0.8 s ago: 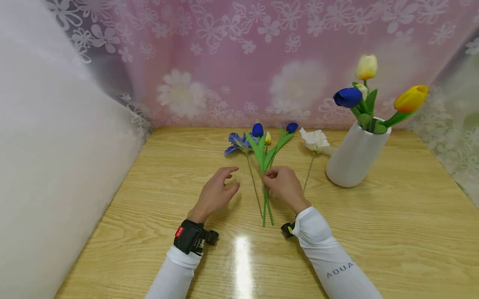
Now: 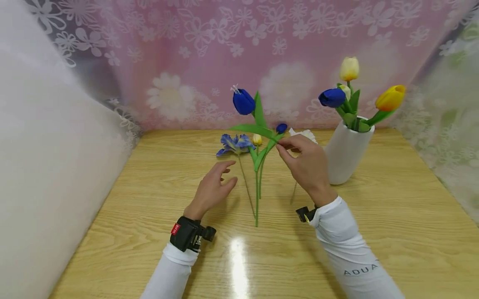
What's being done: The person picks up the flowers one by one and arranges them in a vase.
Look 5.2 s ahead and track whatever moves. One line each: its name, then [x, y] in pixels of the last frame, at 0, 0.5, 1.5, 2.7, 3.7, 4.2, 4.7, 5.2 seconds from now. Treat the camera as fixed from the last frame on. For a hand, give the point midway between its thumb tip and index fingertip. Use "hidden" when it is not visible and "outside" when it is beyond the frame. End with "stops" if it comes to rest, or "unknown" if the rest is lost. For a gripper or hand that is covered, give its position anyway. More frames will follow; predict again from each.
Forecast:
blue tulip with white stamens: [263, 130] [281, 121] [326, 92] [349, 105] [346, 102] stops
left hand: [240, 170] [243, 169] [245, 168] [246, 172] [241, 174] [239, 175] [235, 177] [232, 178]
right hand: [280, 145] [308, 126] [342, 108] [358, 128] [295, 159] [276, 170] [263, 177] [258, 182]

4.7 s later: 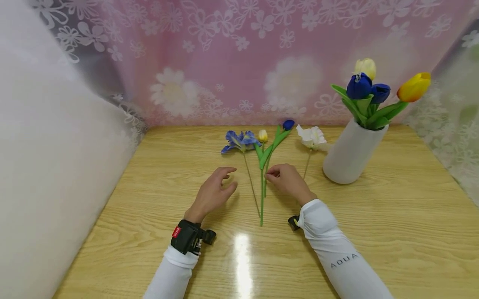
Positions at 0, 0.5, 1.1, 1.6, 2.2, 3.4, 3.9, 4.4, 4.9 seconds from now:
cream tulip: [262, 164] [262, 164] [261, 164] [261, 160] [265, 134] [301, 97] [316, 93] [354, 83] [367, 91]
right hand: [268, 176] [263, 181] [267, 179] [266, 176] [277, 155] [332, 112] [349, 105] [364, 105] [374, 113]

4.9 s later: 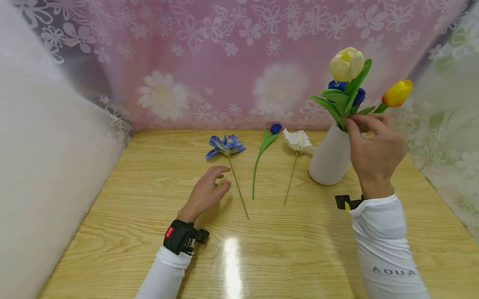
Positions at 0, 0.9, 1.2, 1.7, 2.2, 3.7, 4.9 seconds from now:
cream tulip: [347, 97] [366, 102] stops
closed blue tulip: [263, 147] [263, 147] [263, 147] [263, 147] [263, 147] [251, 149] [259, 128]
left hand: [233, 175] [235, 177] [233, 178] [221, 178] [216, 179] [212, 181] [225, 169]
right hand: [353, 117] [335, 152] [309, 165] [280, 170] [264, 172] [260, 165] [307, 137]

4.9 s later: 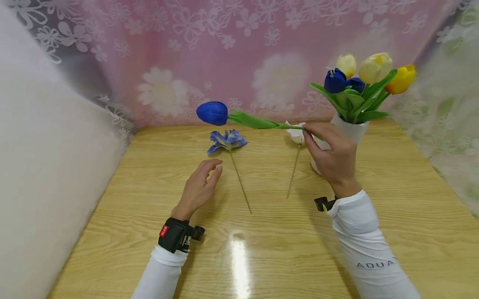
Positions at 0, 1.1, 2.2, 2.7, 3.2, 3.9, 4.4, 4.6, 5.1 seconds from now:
closed blue tulip: [258, 123] [315, 76] [332, 111] stops
white iris: [299, 143] [299, 143] [299, 143] [299, 143] [299, 143] [296, 144] [274, 134] [264, 140] [274, 140]
left hand: [226, 165] [231, 166] [235, 169] [233, 170] [228, 171] [225, 171] [224, 171] [225, 170] [228, 168]
right hand: [308, 130] [349, 105] [350, 134] [310, 157] [297, 164] [293, 167] [283, 162] [280, 164] [298, 151]

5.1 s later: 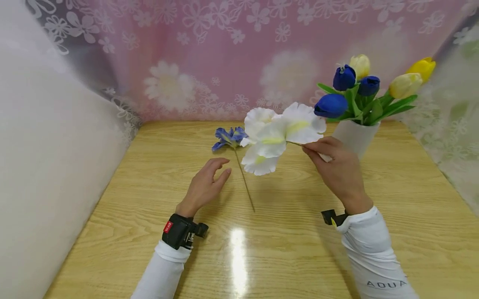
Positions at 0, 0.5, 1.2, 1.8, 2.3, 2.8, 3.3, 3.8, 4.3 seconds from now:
white iris: [281, 140] [310, 112] [363, 73] [370, 86] [378, 107] stops
left hand: [233, 165] [237, 165] [240, 163] [239, 167] [241, 169] [240, 168] [230, 170] [223, 172] [215, 174]
right hand: [306, 151] [341, 119] [367, 96] [371, 114] [376, 122] [337, 150] [302, 161] [270, 167] [247, 175]

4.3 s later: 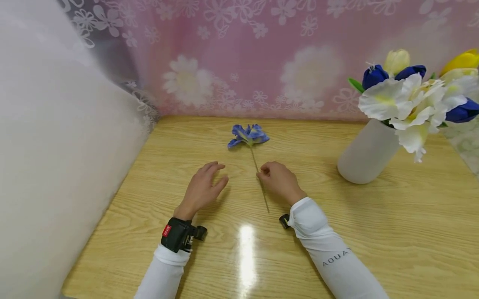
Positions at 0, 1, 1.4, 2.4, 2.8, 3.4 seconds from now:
blue iris: [251, 145] [245, 130] [269, 122] [436, 67] [469, 55] [419, 75]
right hand: [262, 174] [268, 166] [294, 152] [398, 110] [415, 94] [405, 114]

